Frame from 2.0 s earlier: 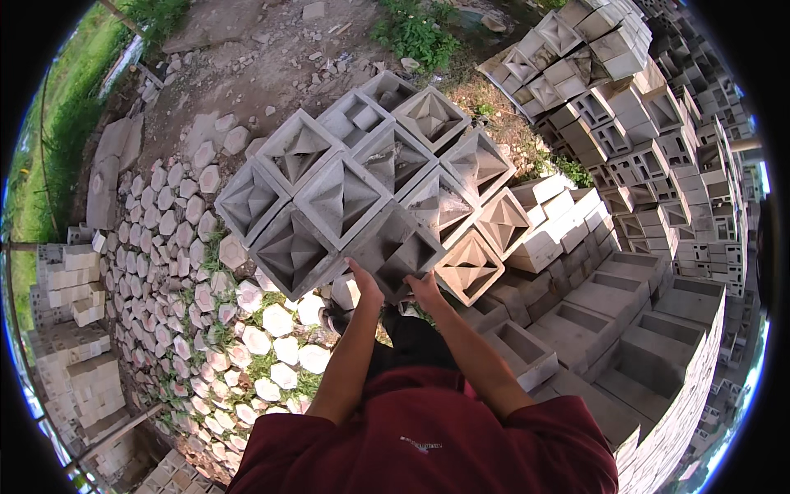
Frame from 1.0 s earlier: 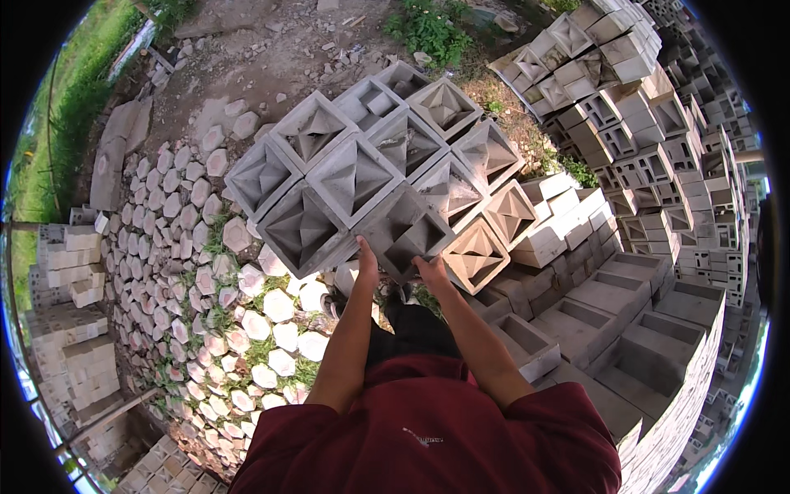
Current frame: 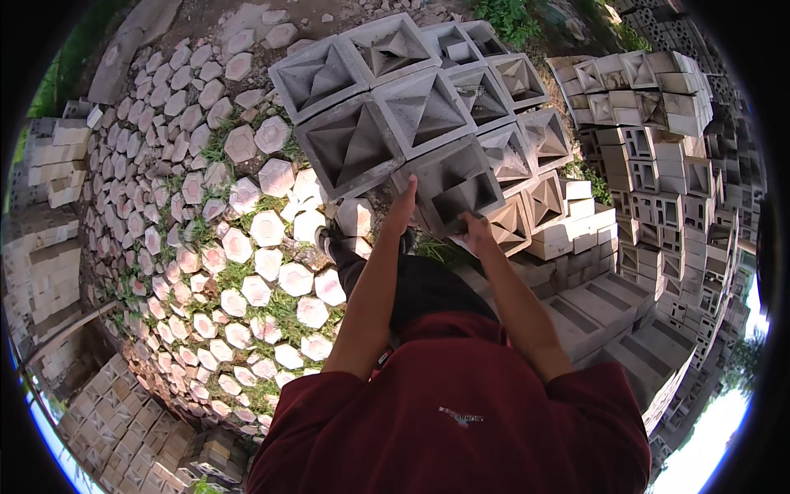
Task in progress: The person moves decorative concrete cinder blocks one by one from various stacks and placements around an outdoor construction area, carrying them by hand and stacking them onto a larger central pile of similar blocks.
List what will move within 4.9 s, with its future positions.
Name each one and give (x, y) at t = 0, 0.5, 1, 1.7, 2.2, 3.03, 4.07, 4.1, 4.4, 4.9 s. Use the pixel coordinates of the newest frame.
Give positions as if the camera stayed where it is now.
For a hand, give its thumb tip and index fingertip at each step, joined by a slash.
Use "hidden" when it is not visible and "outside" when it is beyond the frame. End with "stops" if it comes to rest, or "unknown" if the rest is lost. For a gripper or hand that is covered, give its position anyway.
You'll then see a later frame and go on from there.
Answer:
left hand: (413, 174)/(413, 186) (410, 175)/(418, 187) (396, 177)/(406, 189) (385, 182)/(399, 179) unknown
right hand: (460, 212)/(462, 212) (457, 215)/(464, 210) (457, 211)/(466, 207) (461, 218)/(458, 212) (458, 217)/(455, 216) (405, 211)/(413, 200) (216, 186)/(221, 190) (213, 174)/(218, 178) (196, 108)/(203, 110) (207, 81)/(213, 84)

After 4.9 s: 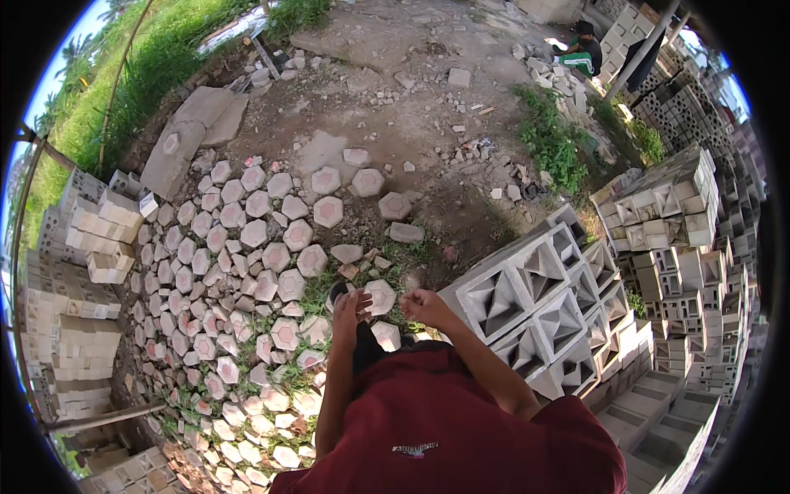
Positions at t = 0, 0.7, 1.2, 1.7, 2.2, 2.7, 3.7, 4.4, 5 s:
left hand: (353, 292)/(363, 290) (340, 174)/(349, 182) (403, 144)/(409, 153) (487, 136)/(489, 146) (549, 162)/(546, 171) (582, 159)/(578, 166) (610, 199)/(604, 204) (573, 224)/(571, 225) (571, 238)/(569, 253)
right hand: (403, 301)/(404, 301) (391, 220)/(391, 221) (426, 184)/(426, 188) (499, 178)/(495, 184) (550, 194)/(544, 197) (573, 188)/(566, 189) (603, 209)/(599, 213) (549, 214)/(531, 213) (551, 219)/(533, 217)

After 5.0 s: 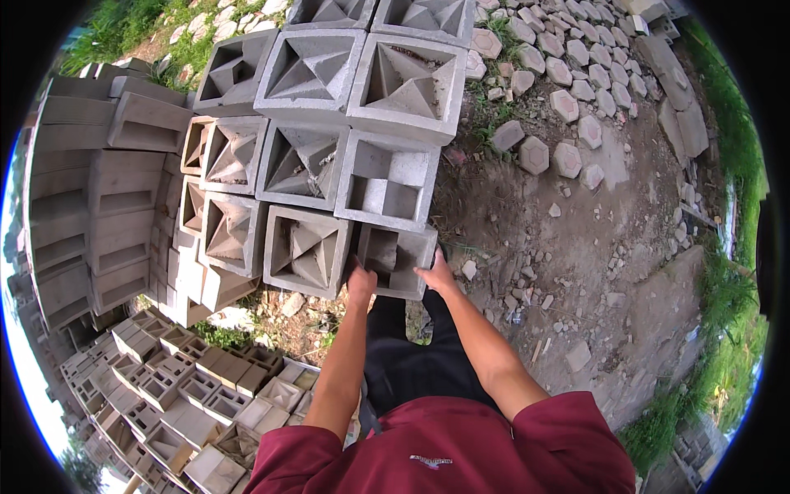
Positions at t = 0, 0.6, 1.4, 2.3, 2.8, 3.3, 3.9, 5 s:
gray square decorative concrete block: (395, 259) (411, 285) (529, 336) (616, 328) (661, 276) (682, 259) (702, 232) (713, 167)
left hand: (371, 272)/(353, 256) (374, 292)/(369, 272) (537, 297)/(536, 308) (644, 287)/(631, 295) (675, 231)/(667, 243) (690, 224)/(685, 235) (704, 203)/(700, 213) (710, 141)/(707, 151)
right hand: (417, 268)/(437, 248) (439, 302)/(456, 282) (575, 377)/(560, 351) (629, 364)/(625, 340) (672, 314)/(668, 294) (693, 286)/(690, 270) (712, 255)/(705, 242) (724, 188)/(715, 179)

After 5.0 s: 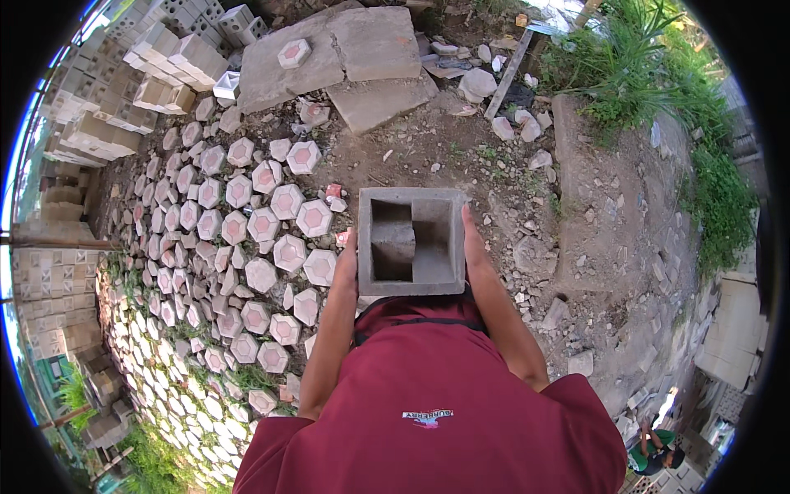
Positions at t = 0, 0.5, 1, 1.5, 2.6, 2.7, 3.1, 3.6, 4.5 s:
gray square decorative concrete block: (411, 241) (383, 181) (383, 200) (384, 179) (377, 165) (377, 165) (377, 165) (377, 165) hidden
left hand: (351, 229)/(376, 235) (347, 186)/(360, 189) (358, 200)/(365, 204) (360, 176)/(367, 181) (364, 159)/(363, 163) (367, 154)/(366, 156) (370, 114)/(370, 113) (396, 133)/(400, 140) (524, 312)/(516, 314)
right hand: (468, 207)/(444, 212) (440, 151)/(412, 167) (416, 184)/(403, 192) (408, 165)/(401, 170) (398, 165)/(398, 172) (400, 162)/(398, 170) (427, 146)/(420, 154) (453, 169)/(445, 173) (502, 361)/(497, 354)

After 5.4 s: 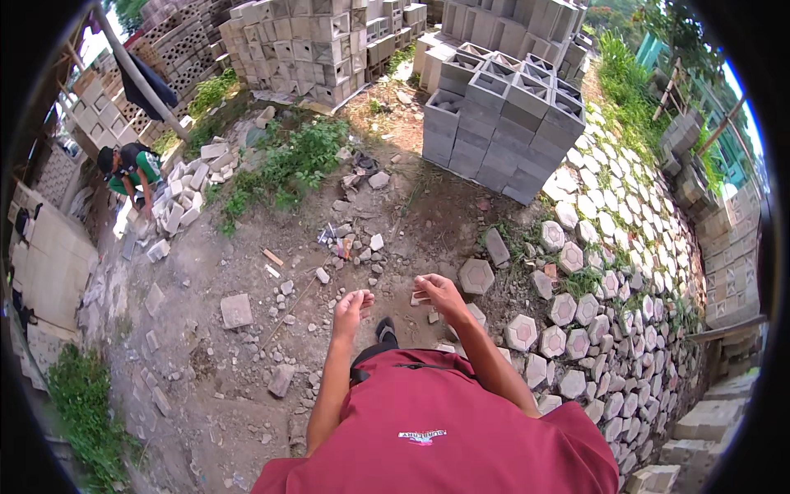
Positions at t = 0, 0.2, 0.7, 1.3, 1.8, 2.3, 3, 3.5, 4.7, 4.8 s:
left hand: (360, 295)/(369, 294) (354, 237)/(362, 241) (383, 209)/(391, 214) (431, 115)/(435, 121) (441, 93)/(445, 99) (460, 80)/(460, 86) (453, 101)/(445, 106) (426, 109)/(418, 116) (435, 104)/(441, 113) (430, 102)/(437, 111)
right hand: (421, 283)/(416, 288) (425, 247)/(419, 252) (449, 201)/(442, 207) (478, 135)/(472, 141) (479, 111)/(474, 117) (488, 97)/(485, 107) (464, 95)/(464, 113) (460, 133)/(456, 144) (459, 129)/(455, 129) (451, 130)/(448, 129)

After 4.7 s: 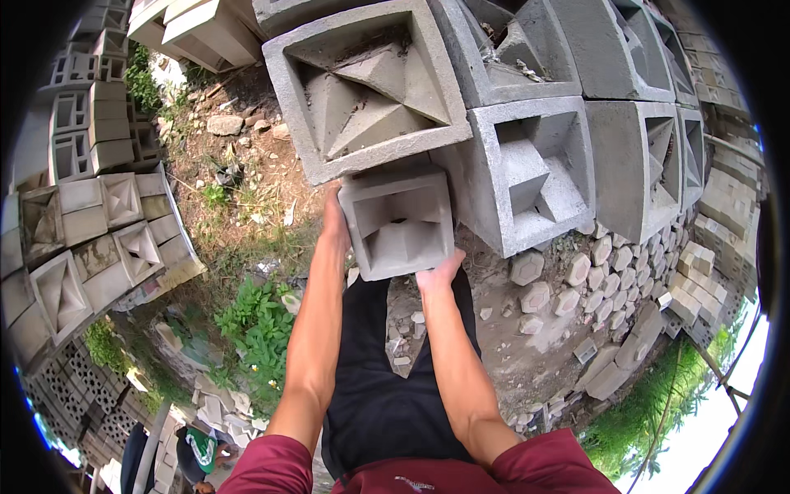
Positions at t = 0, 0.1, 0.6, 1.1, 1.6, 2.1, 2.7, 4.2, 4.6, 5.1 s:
light gray decorative concrete block: (399, 224) (393, 245) (487, 364) (568, 410) (579, 446) (579, 446) (576, 440) (618, 421) (610, 401) (596, 374)
left hand: (339, 185)/(366, 186) (335, 204)/(364, 204) (400, 324)/(434, 311) (572, 382)/(581, 380) (613, 423)/(603, 428) (606, 422)/(596, 424) (600, 430)/(591, 423) (632, 410)/(628, 410) (618, 390)/(615, 389) (602, 361)/(596, 362)
right hand: (456, 229)/(436, 215) (457, 266)/(438, 249) (551, 390)/(528, 362) (565, 451)/(570, 421) (550, 483)/(563, 457) (556, 477)/(564, 457) (561, 460)/(563, 444) (604, 436)/(607, 427) (606, 403)/(601, 402) (588, 377)/(582, 377)

